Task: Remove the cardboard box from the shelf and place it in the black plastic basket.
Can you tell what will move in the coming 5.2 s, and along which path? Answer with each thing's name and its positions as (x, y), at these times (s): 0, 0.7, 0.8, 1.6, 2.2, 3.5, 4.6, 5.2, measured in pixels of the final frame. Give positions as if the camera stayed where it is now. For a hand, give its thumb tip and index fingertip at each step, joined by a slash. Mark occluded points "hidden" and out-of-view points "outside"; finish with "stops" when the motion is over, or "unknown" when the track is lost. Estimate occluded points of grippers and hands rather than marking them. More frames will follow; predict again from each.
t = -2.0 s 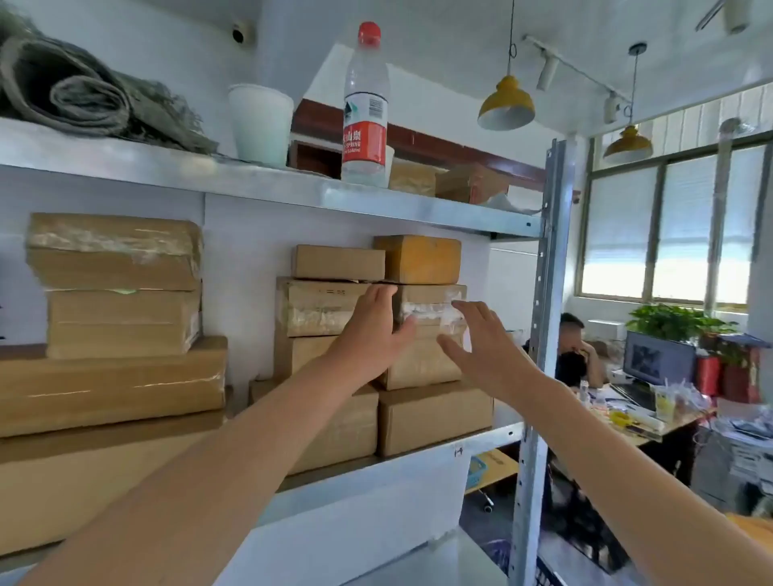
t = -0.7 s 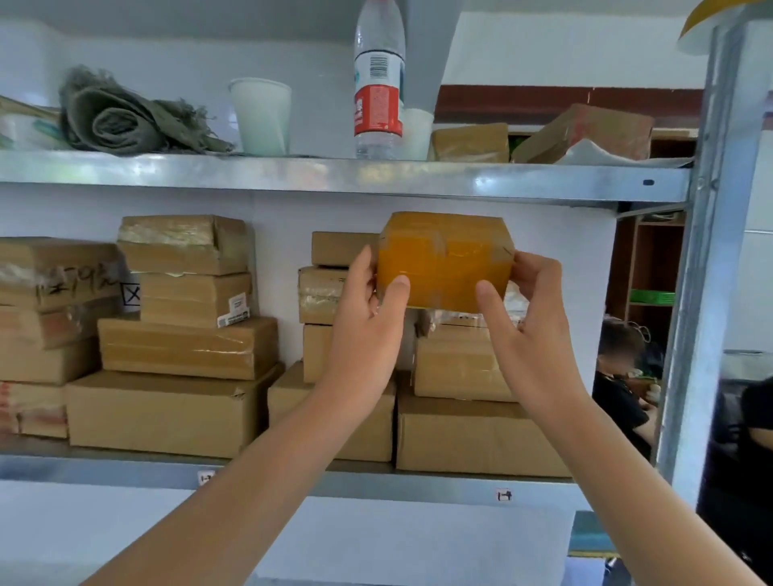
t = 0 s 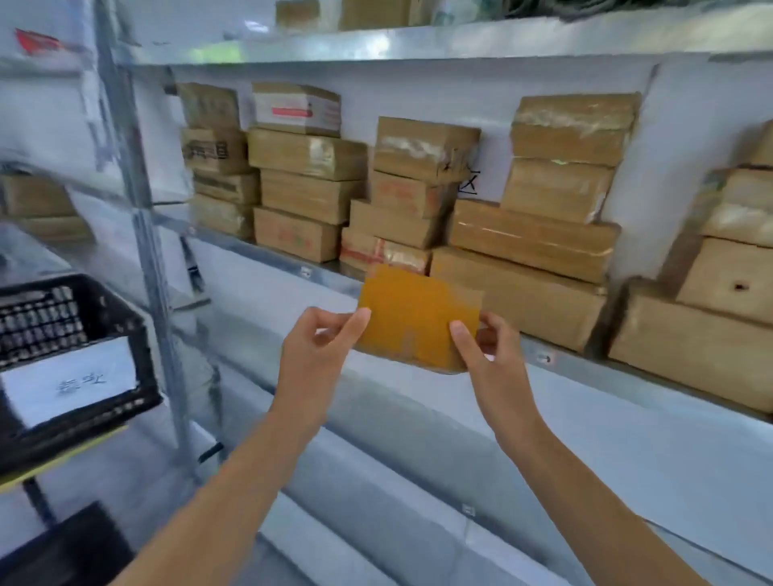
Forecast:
small orange taped box: (417, 318) (153, 368) (143, 359) (103, 312) (16, 276) outside outside outside
left hand: (369, 307)/(353, 329) (113, 403)/(94, 389) (114, 382)/(88, 373) (56, 312)/(44, 307) outside outside outside (21, 303)/outside
right hand: (458, 320)/(475, 308) (195, 346)/(205, 355) (184, 353)/(198, 357) (138, 321)/(144, 299) (46, 260)/(59, 257) outside/(0, 320) outside/(10, 362) (25, 293)/(42, 283)

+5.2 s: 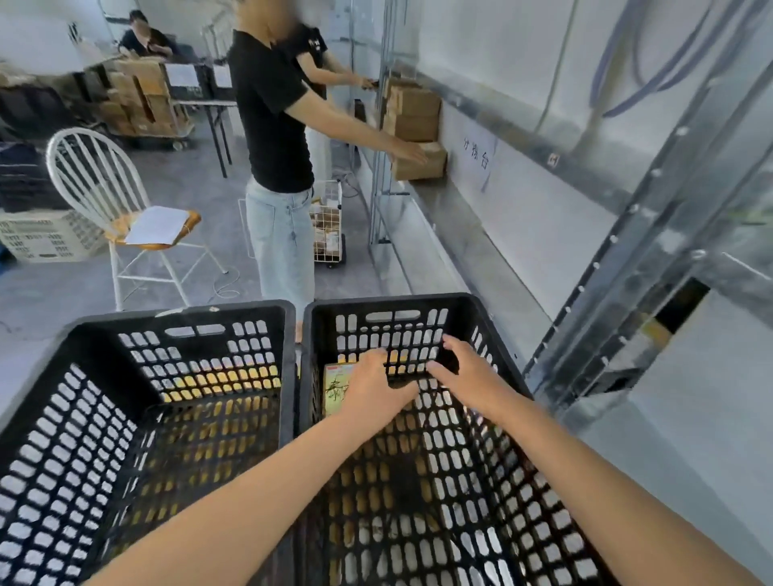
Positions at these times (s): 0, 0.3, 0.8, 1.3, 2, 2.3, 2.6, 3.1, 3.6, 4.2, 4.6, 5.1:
left hand: (416, 381)/(383, 347) (441, 396)/(416, 330) outside unknown
right hand: (425, 361)/(442, 330) (485, 398)/(516, 350) unknown

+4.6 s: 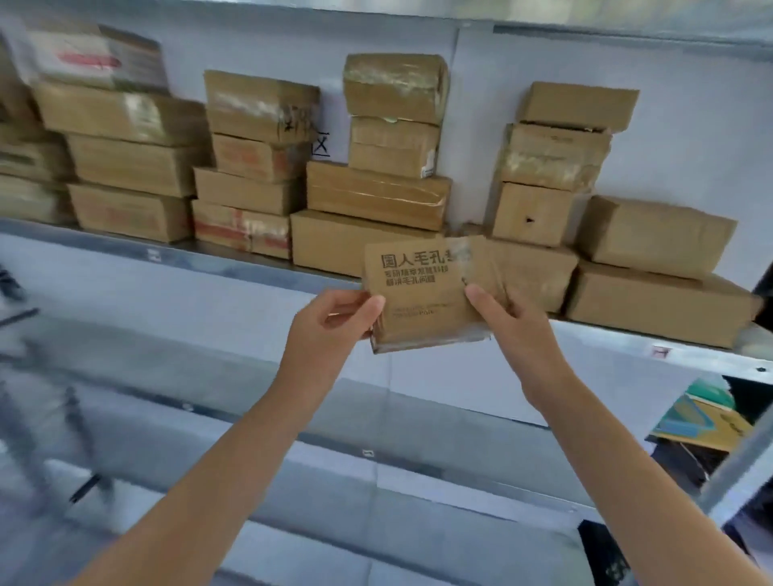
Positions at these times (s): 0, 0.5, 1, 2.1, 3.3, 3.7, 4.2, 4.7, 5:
printed cardboard box with blue note: (432, 291) (65, 398) outside outside outside outside outside outside outside
left hand: (377, 298)/(375, 301) outside outside outside outside outside outside outside outside
right hand: (470, 285)/(467, 283) (120, 385)/(146, 355) (24, 351)/(7, 359) outside outside outside outside outside outside

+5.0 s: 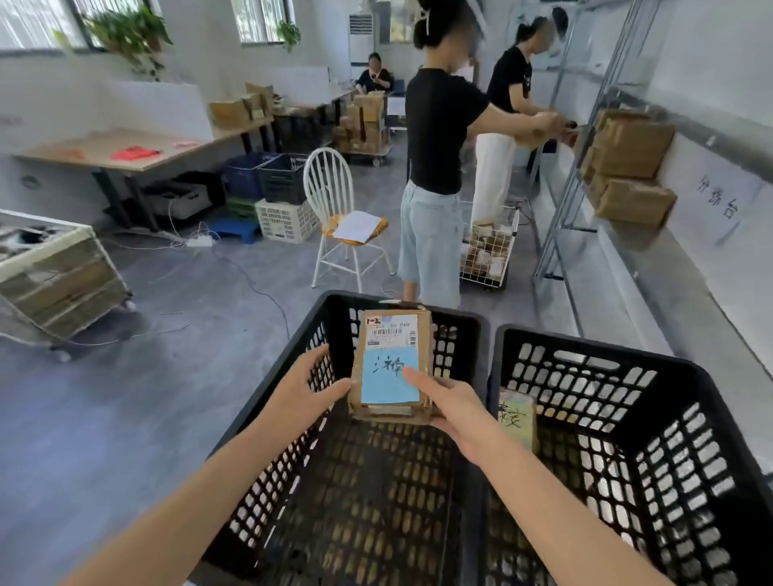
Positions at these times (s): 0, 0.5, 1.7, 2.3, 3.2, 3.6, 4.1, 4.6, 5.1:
printed cardboard box with blue note: (393, 364) (365, 373) (339, 397) stops
left hand: (352, 380)/(329, 342) (348, 375)/(331, 342) (358, 361)/(365, 321) outside unknown
right hand: (405, 372)/(408, 377) (363, 371)/(380, 384) (383, 365)/(401, 335) outside unknown

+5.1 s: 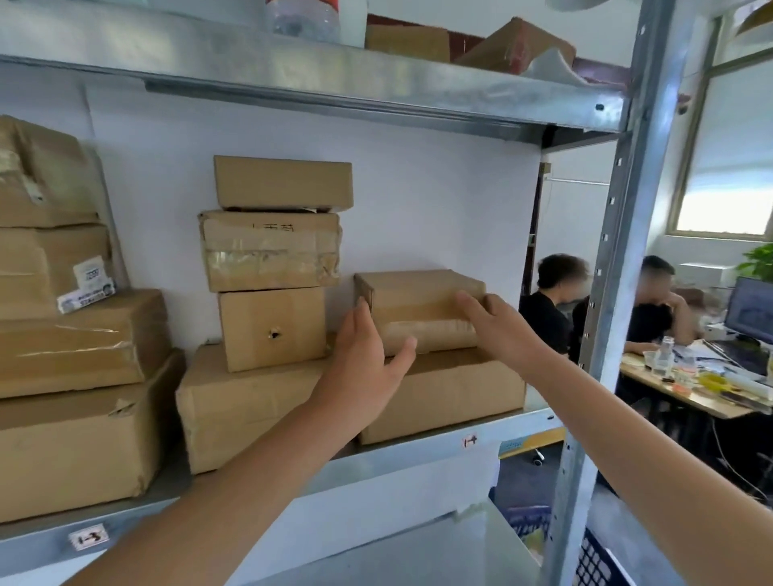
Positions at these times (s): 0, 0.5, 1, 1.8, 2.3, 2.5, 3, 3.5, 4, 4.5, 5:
plain cardboard box with pink note: (420, 311) (464, 284) (435, 391) hidden hidden hidden hidden hidden hidden hidden hidden
left hand: (411, 332)/(373, 305) (441, 308)/(425, 294) (373, 420)/(366, 437) unknown
right hand: (456, 292)/(469, 303) (527, 250)/(501, 272) (503, 366)/(474, 374) unknown

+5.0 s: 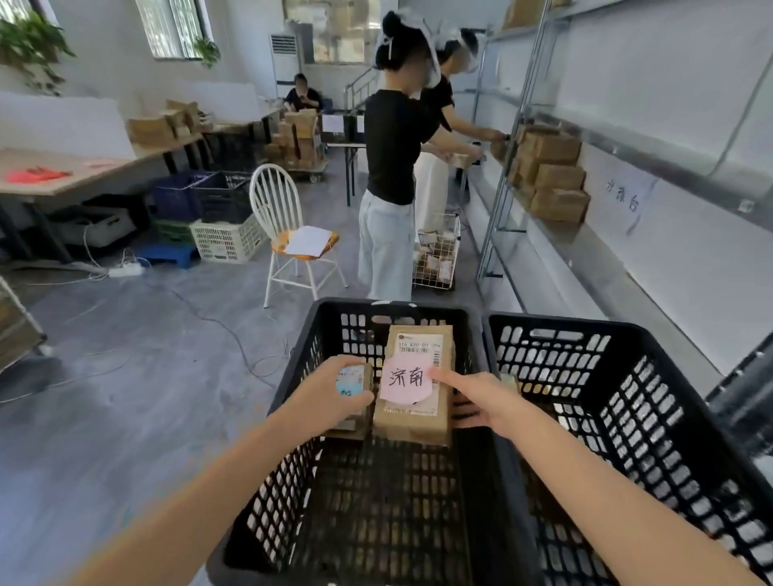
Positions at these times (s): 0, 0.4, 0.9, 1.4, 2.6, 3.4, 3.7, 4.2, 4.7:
plain cardboard box with pink note: (414, 383) (400, 384) (389, 380) (391, 384) hidden hidden hidden hidden hidden
left hand: (370, 393)/(363, 358) (381, 387)/(375, 348) (373, 363)/(359, 337) (373, 367)/(365, 348) unknown
right hand: (425, 374)/(436, 384) (403, 380)/(423, 388) (397, 374)/(404, 386) (403, 369)/(423, 369) unknown

